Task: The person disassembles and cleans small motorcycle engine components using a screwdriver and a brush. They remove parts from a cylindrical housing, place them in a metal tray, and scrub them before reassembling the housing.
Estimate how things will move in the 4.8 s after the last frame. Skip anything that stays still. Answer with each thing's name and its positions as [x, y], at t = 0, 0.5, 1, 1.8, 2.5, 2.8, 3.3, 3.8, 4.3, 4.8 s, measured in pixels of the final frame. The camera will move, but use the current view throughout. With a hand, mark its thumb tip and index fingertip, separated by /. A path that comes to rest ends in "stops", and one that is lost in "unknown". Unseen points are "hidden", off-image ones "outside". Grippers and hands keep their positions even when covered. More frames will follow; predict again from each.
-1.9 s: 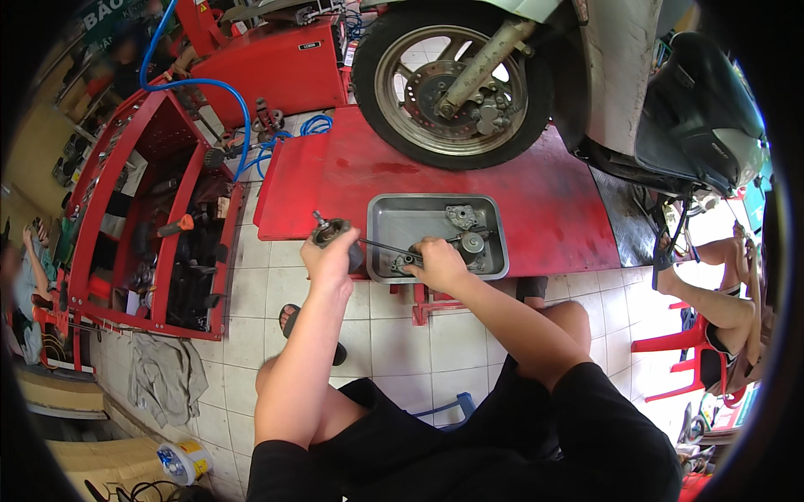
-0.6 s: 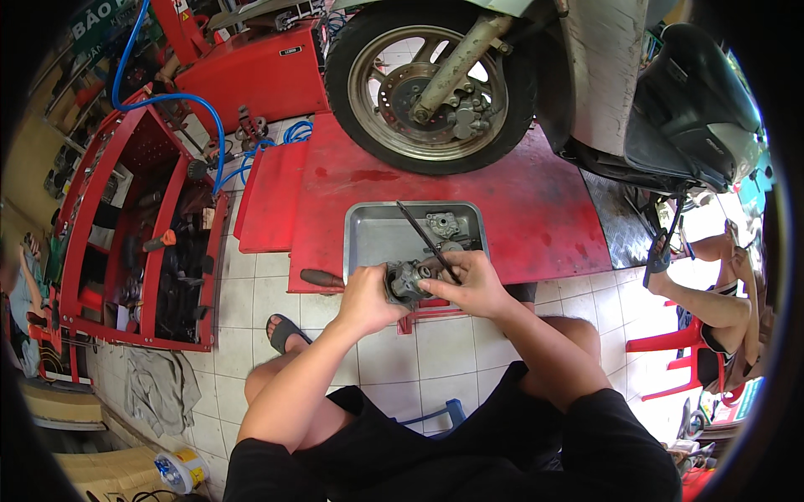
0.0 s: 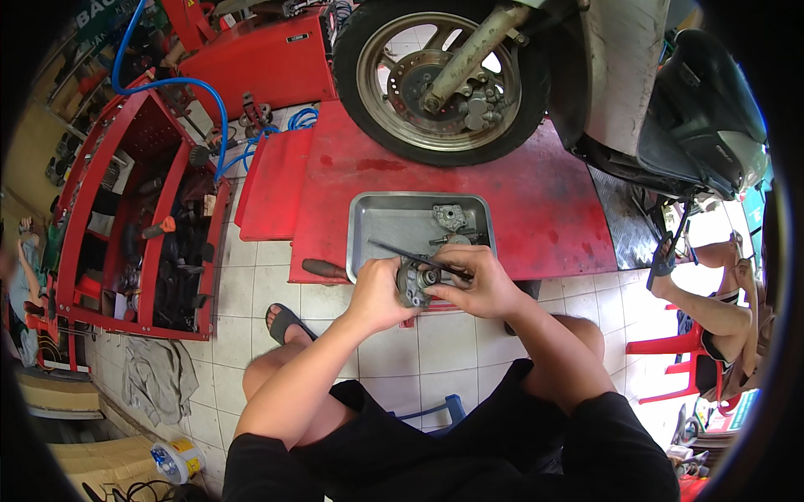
cylindrical metal starter motor: [415, 281] [413, 289] [419, 290] [419, 304] [421, 316] [422, 317] [423, 319] [408, 290] [412, 291] [414, 313]
long black screwdriver shaft: [421, 259] [411, 278] [432, 300] [425, 341] [430, 349] [431, 351] [432, 353] [454, 338] [431, 322] [439, 351]
left hand: [425, 300]/[415, 277] [418, 307]/[404, 283] [429, 309]/[412, 292] [423, 330]/[430, 294] [419, 345]/[431, 305] [420, 350]/[437, 308] [424, 354]/[440, 319] [431, 302]/[427, 290] [429, 291]/[433, 277] [401, 270]/[441, 299]
right hand: [432, 290]/[431, 268] [432, 297]/[427, 274] [431, 310]/[429, 261] [455, 308]/[419, 312] [467, 312]/[420, 321] [467, 314]/[420, 323] [464, 316]/[419, 326] [450, 314]/[446, 279] [440, 304]/[450, 274] [432, 319]/[460, 304]

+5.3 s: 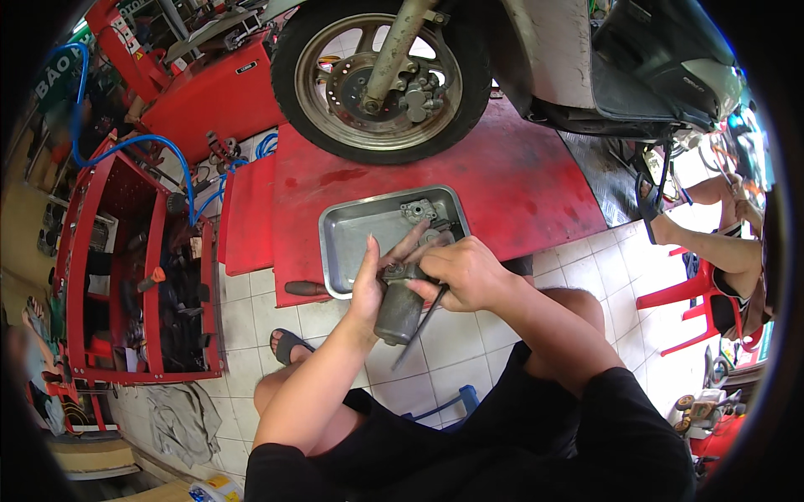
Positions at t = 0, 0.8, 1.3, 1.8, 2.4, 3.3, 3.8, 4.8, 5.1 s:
cylindrical metal starter motor: [400, 305] [374, 295] [371, 298] [345, 307] [327, 304] [347, 294] [388, 290] stops
long black screwdriver shaft: [426, 318] [437, 222] [457, 206] [444, 252] [422, 274] [394, 233] [403, 239] [401, 237] [392, 246]
left hand: [364, 229]/[430, 225] [350, 258]/[381, 263] [357, 268]/[377, 267] [330, 272]/[353, 273] [309, 270]/[332, 270] [326, 262]/[350, 259] [360, 254]/[381, 257] [359, 258]/[377, 260] [353, 261]/[377, 262]
right hand: [411, 289]/[437, 279] [443, 231]/[452, 221] [465, 215]/[474, 208] [453, 265]/[453, 250] [437, 278]/[431, 270] [398, 257]/[400, 247] [397, 271]/[393, 263] [392, 268]/[399, 270] [388, 267]/[402, 269]

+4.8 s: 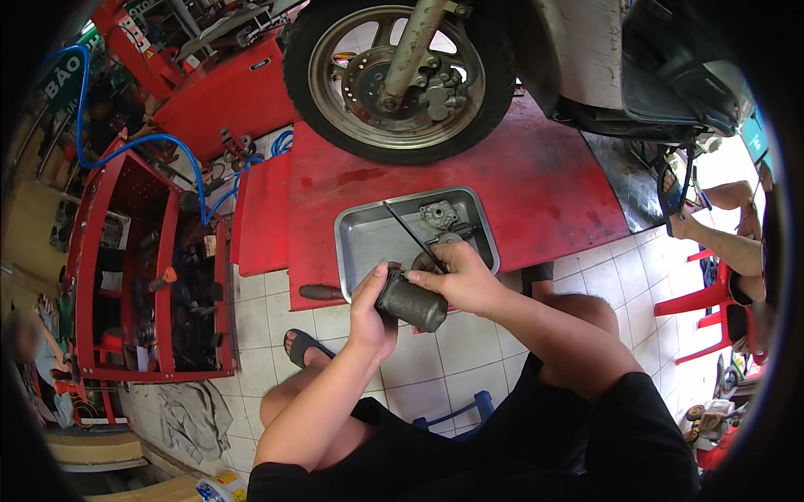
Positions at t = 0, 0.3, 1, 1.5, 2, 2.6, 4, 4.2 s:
cylindrical metal starter motor: [411, 300] [410, 301] [385, 321] [400, 315] [408, 309] [422, 310] [447, 338] [449, 337]
long black screwdriver shaft: [421, 242] [411, 252] [418, 258] [423, 252] [426, 246] [444, 237] [431, 271] [430, 277]
left hand: [377, 264]/[396, 266] [370, 267]/[395, 268] [356, 271]/[398, 275] [357, 271]/[404, 272] [369, 274]/[399, 272] [404, 289]/[421, 269] [406, 310]/[441, 278] [409, 311]/[444, 283]
right hand: [411, 275]/[418, 276] [407, 275]/[421, 276] [410, 287]/[406, 275] [423, 283]/[417, 274] [426, 281]/[422, 269] [431, 272]/[427, 264] [437, 307]/[428, 297] [438, 307]/[430, 293]

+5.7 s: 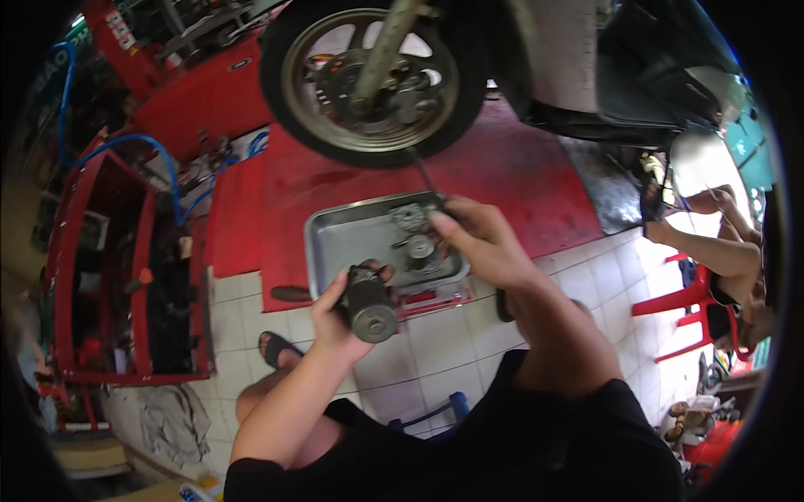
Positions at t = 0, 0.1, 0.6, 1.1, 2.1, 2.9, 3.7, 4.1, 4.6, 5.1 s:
cylindrical metal starter motor: [369, 306] [344, 321] [358, 339] [361, 345] [373, 326] [363, 318] [355, 320] [356, 323] [355, 330] [351, 335]
long black screwdriver shaft: [435, 191] [424, 221] [389, 295] [390, 304] [379, 270] [372, 261] [356, 269] [352, 279] [405, 238] [445, 301]
left hand: [330, 274]/[366, 271] [320, 279]/[353, 277] [329, 293]/[365, 289] [321, 302]/[363, 298] [339, 288]/[366, 289] [331, 290]/[345, 290] [329, 290]/[339, 290] [323, 290]/[338, 291] [327, 291]/[352, 297] [335, 296]/[353, 299]
right hand: [420, 227]/[415, 233] [416, 241]/[411, 242] [379, 315]/[371, 297] [379, 318]/[369, 305] [373, 304]/[381, 296] [355, 299]/[365, 291] [350, 298]/[369, 296] [350, 299]/[365, 294] [395, 259]/[387, 251] [418, 309]/[413, 299]

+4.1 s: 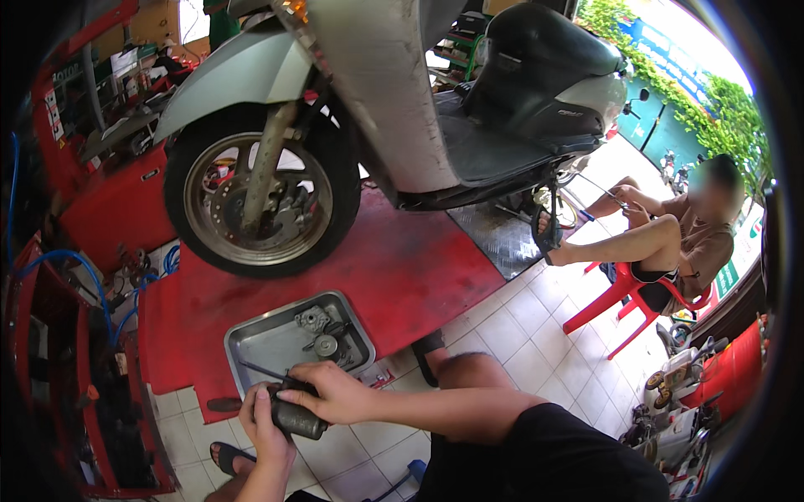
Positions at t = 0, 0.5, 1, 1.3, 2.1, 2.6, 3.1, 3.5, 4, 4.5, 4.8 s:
cylindrical metal starter motor: [294, 414] [295, 420] [291, 426] [293, 425] [292, 422] [295, 421] [297, 418] [301, 414] [314, 411] [304, 414] [309, 415]
long black screwdriver shaft: [281, 376] [316, 337] [354, 387] [354, 393] [352, 390] [357, 401] [356, 405] [354, 415] [358, 395] [372, 397] [368, 405]
left hand: [258, 389]/[272, 388] [263, 390]/[286, 392] [269, 393]/[286, 394] [270, 393]/[287, 394] [243, 389]/[282, 388] [246, 387]/[283, 388] [253, 388]/[282, 390] [257, 387]/[293, 389] [263, 388]/[304, 385] [255, 386]/[293, 389] [256, 388]/[298, 388]
right hand: [283, 395]/[297, 388] [311, 357]/[304, 351] [333, 396]/[329, 389] [330, 397]/[328, 396] [338, 377]/[342, 405] [325, 401]/[333, 412] [320, 412]/[323, 411] [316, 420]/[308, 399] [327, 406]/[304, 386] [339, 412]/[331, 405] [330, 414]/[324, 412]

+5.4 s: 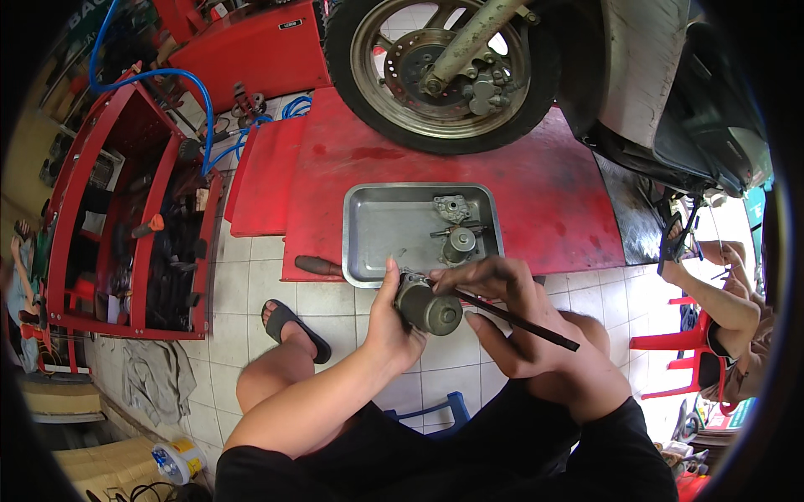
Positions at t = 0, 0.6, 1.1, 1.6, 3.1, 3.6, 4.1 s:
long black screwdriver shaft: [505, 315] [511, 281] [503, 301] [506, 310] [507, 292] [506, 299] [505, 303]
right hand: [473, 314]/[470, 275] [469, 287]/[473, 254] [474, 306]/[471, 285] [482, 314]/[479, 301] [475, 302]/[492, 289] [476, 306]/[493, 294] [476, 306]/[487, 297]

